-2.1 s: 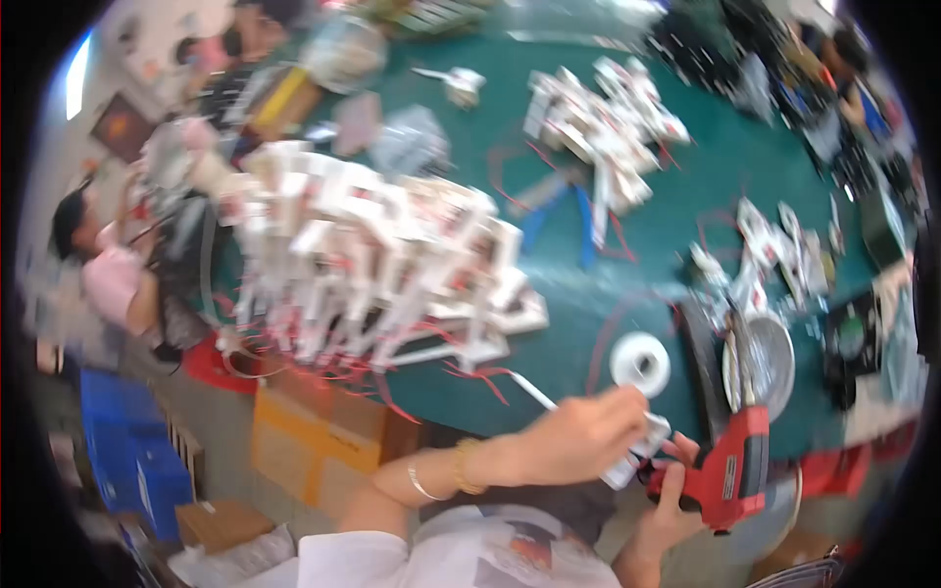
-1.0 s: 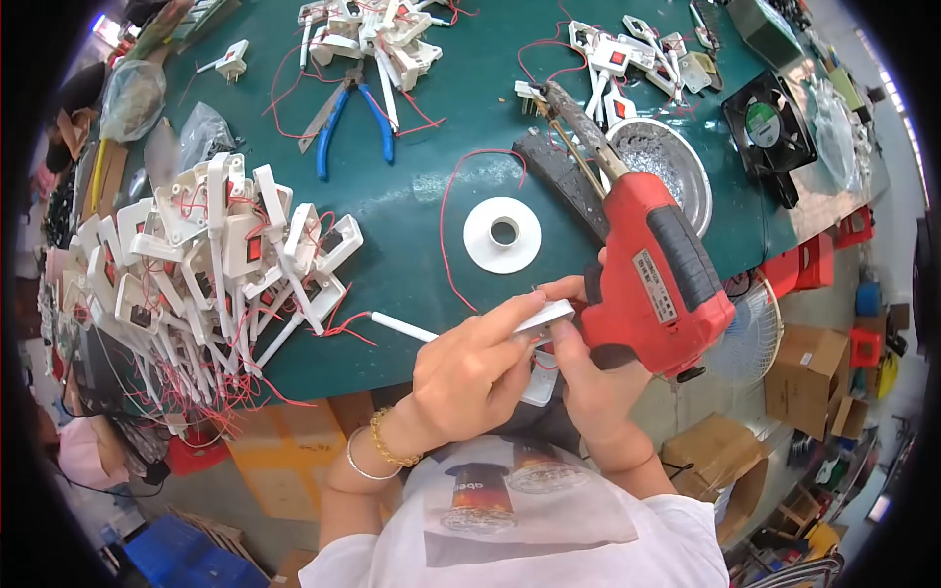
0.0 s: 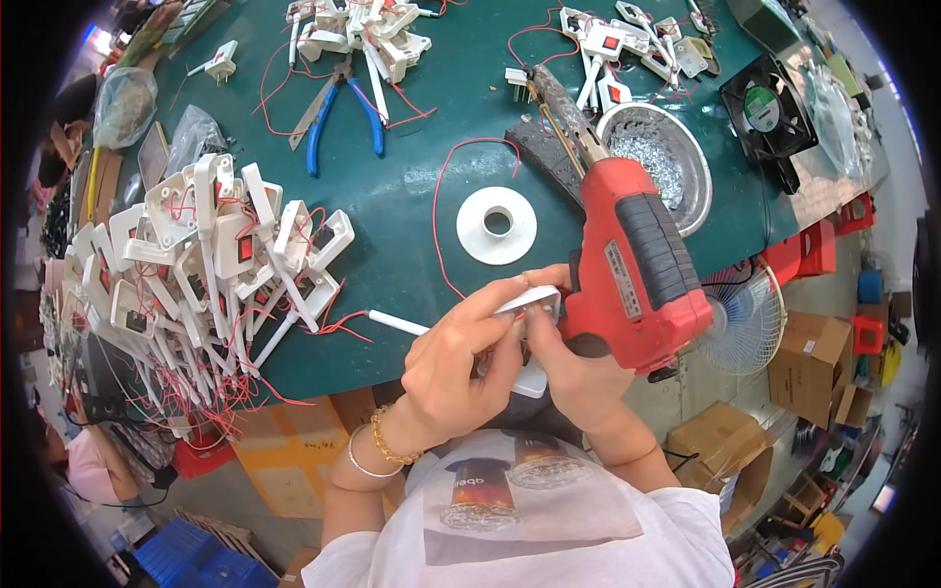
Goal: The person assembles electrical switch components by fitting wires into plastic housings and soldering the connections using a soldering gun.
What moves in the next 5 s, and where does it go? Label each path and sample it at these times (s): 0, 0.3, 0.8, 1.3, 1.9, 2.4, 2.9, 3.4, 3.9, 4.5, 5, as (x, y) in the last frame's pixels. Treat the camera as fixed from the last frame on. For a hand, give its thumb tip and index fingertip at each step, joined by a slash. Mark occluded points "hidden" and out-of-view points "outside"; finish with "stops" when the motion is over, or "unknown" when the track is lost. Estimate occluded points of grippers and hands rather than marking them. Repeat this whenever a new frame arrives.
red soldering gun: (625, 220) (628, 217) (624, 223) (665, 232) (728, 338) (693, 349) (696, 371) (694, 359) (698, 373) stops
white switch housing with stem and red wires: (528, 338) (529, 338) (516, 334) (495, 324) (481, 298) stops
left hand: (515, 320)/(499, 316) (516, 323)/(502, 313) (503, 315)/(495, 304) (496, 301)/(490, 291) (480, 276)/(472, 268) (481, 278)/(479, 269) stops
right hand: (531, 321)/(539, 272) (539, 318)/(576, 245) (529, 316)/(567, 242) (565, 299)/(608, 237) (717, 427)/(684, 332) (706, 430)/(661, 364) (650, 439)/(666, 431) (685, 416)/(676, 408) (647, 447)/(668, 430) (666, 426)/(676, 408) (658, 421)/(673, 410)

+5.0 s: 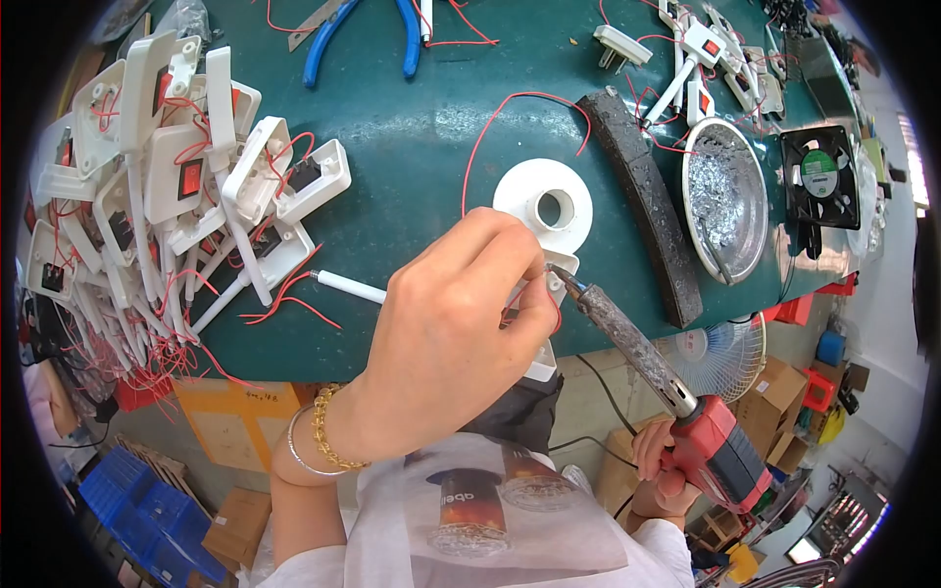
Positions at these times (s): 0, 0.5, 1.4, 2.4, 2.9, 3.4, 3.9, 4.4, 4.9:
red soldering gun: (701, 423) (704, 421) (706, 422) (706, 420) (707, 419) (706, 418) (715, 422) (711, 417) (720, 426)
right hand: (651, 461)/(660, 446) (671, 473)/(653, 469) (669, 470)/(662, 470) (695, 486)/(663, 461) (699, 480)/(667, 450) (685, 490)/(678, 442) (700, 464)/(679, 466) (696, 446)/(678, 442) (702, 500)/(688, 408)

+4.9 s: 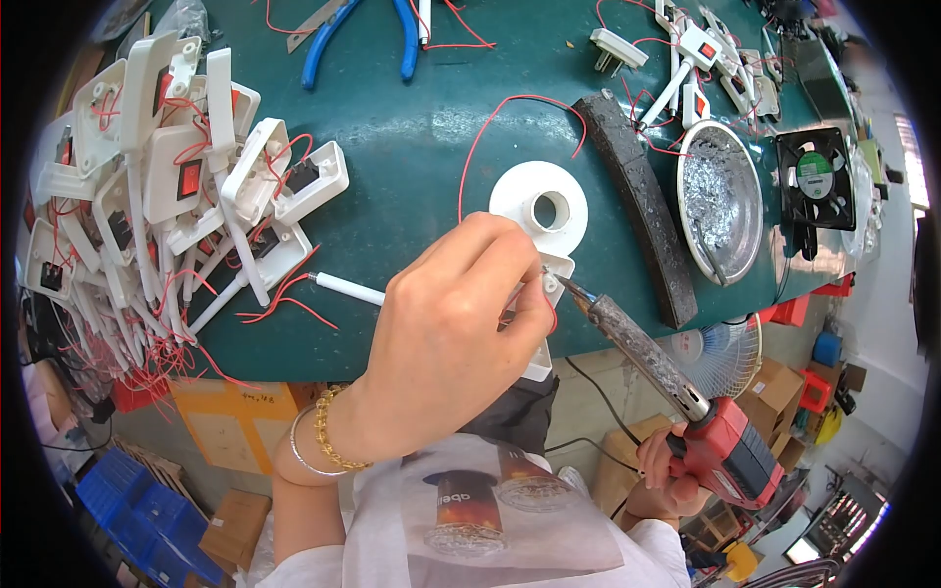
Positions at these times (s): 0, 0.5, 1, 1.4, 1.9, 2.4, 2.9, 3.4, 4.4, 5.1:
red soldering gun: (715, 426) (712, 427) (821, 457) (797, 372) (796, 385) (795, 387) (795, 393) (795, 399) (806, 383) (804, 394)
white switch housing with stem and red wires: (525, 315) (522, 315) (511, 312) (517, 311) (513, 316) (503, 313) (497, 309) (507, 306) hidden hidden
left hand: (516, 287)/(522, 275) (522, 285)/(526, 277) (529, 284)/(531, 278) (526, 287)/(528, 278) (525, 280)/(527, 273) (523, 280)/(524, 270) (524, 281)/(522, 269) (505, 310)/(527, 283) unknown
right hand: (697, 500)/(683, 408) (698, 494)/(673, 470) (766, 507)/(795, 419) (766, 433)/(769, 362) (762, 447)/(760, 368) (765, 448)/(761, 371) (766, 451)/(761, 379) (766, 453)/(762, 384) (781, 428)/(781, 373) (776, 442)/(777, 383)

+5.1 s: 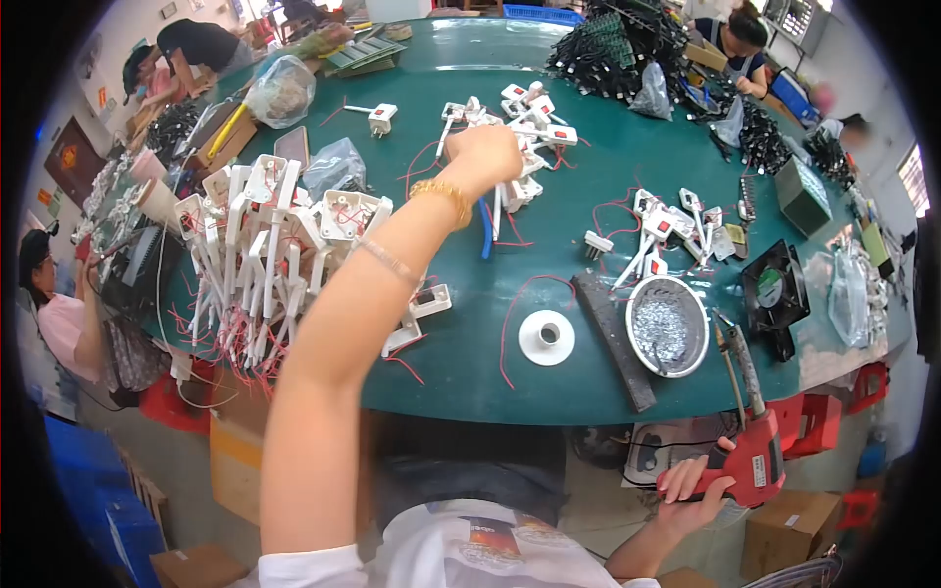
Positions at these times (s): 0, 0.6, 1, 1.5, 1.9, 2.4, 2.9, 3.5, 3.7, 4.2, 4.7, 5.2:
red soldering gun: (754, 438) (755, 453) (750, 445) (668, 385) (654, 369) (655, 365) (630, 325) (639, 317) (642, 316) (652, 320) stops
white switch housing with stem and red wires: (503, 169) (518, 156) (559, 190) (515, 358) (520, 356) (525, 350) (539, 366) (547, 383) (548, 383) (545, 387) (545, 388) (536, 387)
white switch housing with stem and red wires: hidden (546, 167) (602, 225) (589, 227) stops
left hand: (509, 161)/(489, 155) (521, 163)/(524, 164) (528, 221)/(524, 204) (477, 369)/(478, 357) (514, 380)/(502, 354) (515, 337)/(518, 309) (524, 340)/(528, 322) (524, 372)/(523, 345) (518, 366)/(520, 351) (512, 361)/(515, 351) unknown
right hand: (736, 480)/(729, 439) (733, 496)/(727, 453) (726, 488)/(717, 444) (601, 411)/(635, 374) (584, 397)/(619, 363) (586, 393)/(622, 361) (570, 370)/(603, 337) (580, 360)/(593, 341) (583, 360)/(599, 339) (590, 362)/(614, 340) (590, 361)/(622, 336) (591, 362)/(625, 337)

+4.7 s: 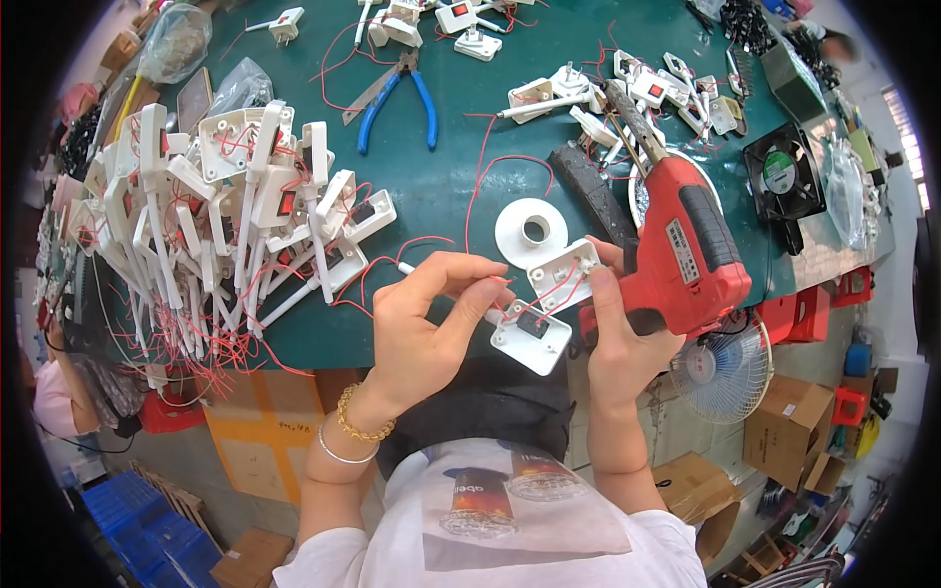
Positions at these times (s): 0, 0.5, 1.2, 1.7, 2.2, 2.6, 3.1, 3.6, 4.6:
red soldering gun: (681, 210) (674, 210) (676, 311) (668, 297) (665, 343) (670, 326) (669, 318) (670, 321) (673, 418)
white switch housing with stem and red wires: (541, 310) (529, 310) (526, 317) (522, 311) (521, 298) (522, 292) (525, 289) stops
right hand: (599, 270)/(637, 232) (601, 271)/(640, 233) (558, 367)/(591, 312) (565, 341)/(611, 288) (560, 365)/(605, 317) (570, 345)/(622, 305) (570, 338)/(624, 298) (571, 339)/(624, 302) (654, 484)/(634, 425)

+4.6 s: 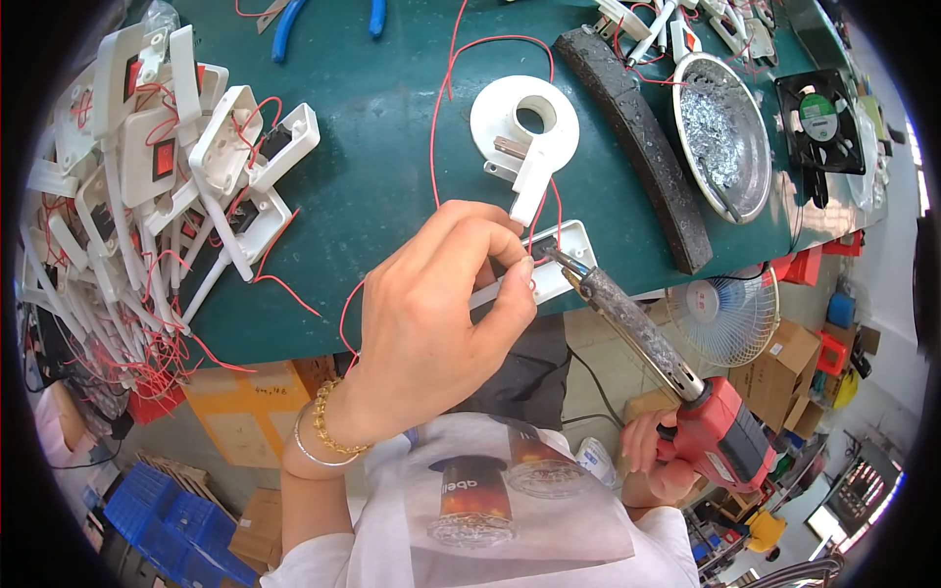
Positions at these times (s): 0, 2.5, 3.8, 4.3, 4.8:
red soldering gun: (709, 407) (673, 432) (684, 433) (691, 441) (679, 434)
right hand: (683, 489)/(660, 409) (603, 460)/(621, 456) (624, 486)/(631, 460) stops

